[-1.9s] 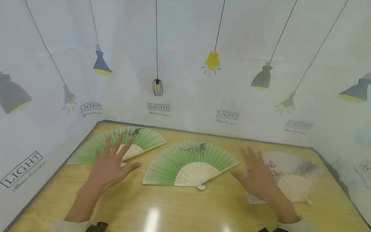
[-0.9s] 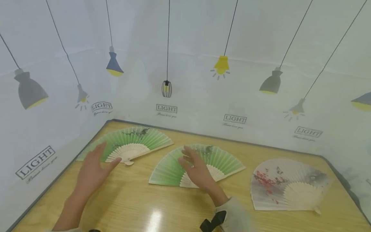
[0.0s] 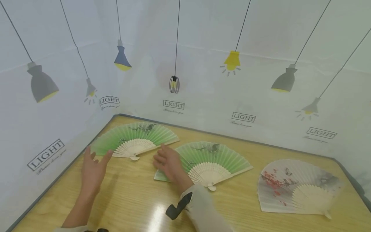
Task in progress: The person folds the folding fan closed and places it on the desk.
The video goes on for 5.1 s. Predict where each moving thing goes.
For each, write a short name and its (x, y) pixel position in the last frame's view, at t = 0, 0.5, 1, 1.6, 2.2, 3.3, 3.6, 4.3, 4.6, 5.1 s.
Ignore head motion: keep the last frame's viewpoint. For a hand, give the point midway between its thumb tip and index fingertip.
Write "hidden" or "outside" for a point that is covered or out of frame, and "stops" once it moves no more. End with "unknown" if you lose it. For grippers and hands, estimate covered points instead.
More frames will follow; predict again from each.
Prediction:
green folding fan: (134, 139) (134, 139) (134, 139) (135, 138) (141, 131) (179, 131) (182, 133) (184, 136) stops
left hand: (102, 146) (98, 154) (98, 159) (111, 157) (122, 148) (158, 143) (159, 144) (163, 145) stops
right hand: (165, 144) (161, 142) (159, 143) (156, 142) (165, 139) (206, 148) stops

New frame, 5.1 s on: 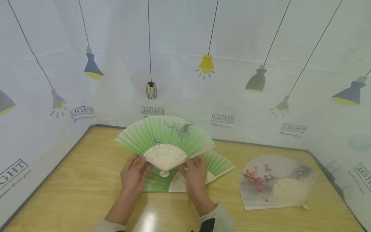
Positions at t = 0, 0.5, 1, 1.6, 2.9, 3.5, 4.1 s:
green folding fan: (165, 143) (165, 144) (165, 146) (167, 146) (167, 149) stops
left hand: (145, 152) (146, 151) (147, 151) (149, 152) (152, 153) (154, 153) (155, 154)

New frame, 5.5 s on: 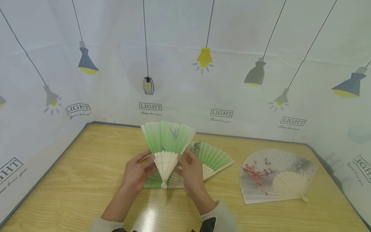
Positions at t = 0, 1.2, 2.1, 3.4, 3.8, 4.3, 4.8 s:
left hand: (156, 152) (159, 152) (160, 154) (162, 155) stops

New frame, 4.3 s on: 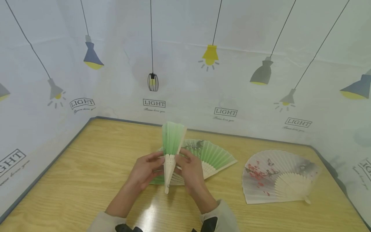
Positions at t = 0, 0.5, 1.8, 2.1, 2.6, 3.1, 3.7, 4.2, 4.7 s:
green folding fan: (171, 153) (171, 154) (170, 156) (169, 157) (153, 155) (121, 154) (112, 159) stops
left hand: (166, 154) (167, 153) (170, 155) (169, 155) (154, 150) (123, 149) (115, 154) (115, 155) (113, 152)
right hand: (176, 149) (177, 149) (173, 152) (172, 151) (159, 149) (127, 151) (119, 156) stops

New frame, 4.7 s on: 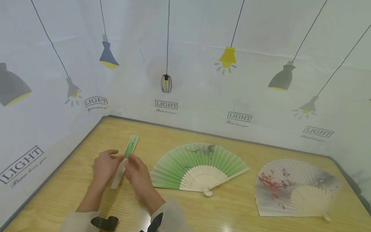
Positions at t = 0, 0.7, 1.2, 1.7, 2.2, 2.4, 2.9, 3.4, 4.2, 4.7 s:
green folding fan: (200, 165) (200, 165) (200, 165) (200, 165) (202, 165) (203, 163) (212, 152) (214, 147) (214, 149) (213, 150)
left hand: (124, 152) (133, 146) (162, 152) (170, 163) (186, 181) (191, 184) (195, 177) (191, 159) stops
right hand: (131, 156) (158, 154) (200, 160) (232, 176) (227, 171) (225, 169) (232, 163) (235, 163) (230, 164) (227, 164)

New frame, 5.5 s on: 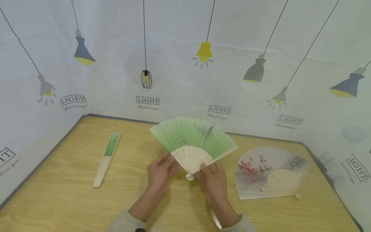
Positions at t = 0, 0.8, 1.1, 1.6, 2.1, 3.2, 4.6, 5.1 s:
green folding fan: (192, 145) (192, 146) (192, 147) (191, 147) (191, 148) (191, 151) stops
right hand: (203, 156) (203, 156) (202, 157) (201, 157) (200, 157) (198, 157) (196, 158) (195, 158)

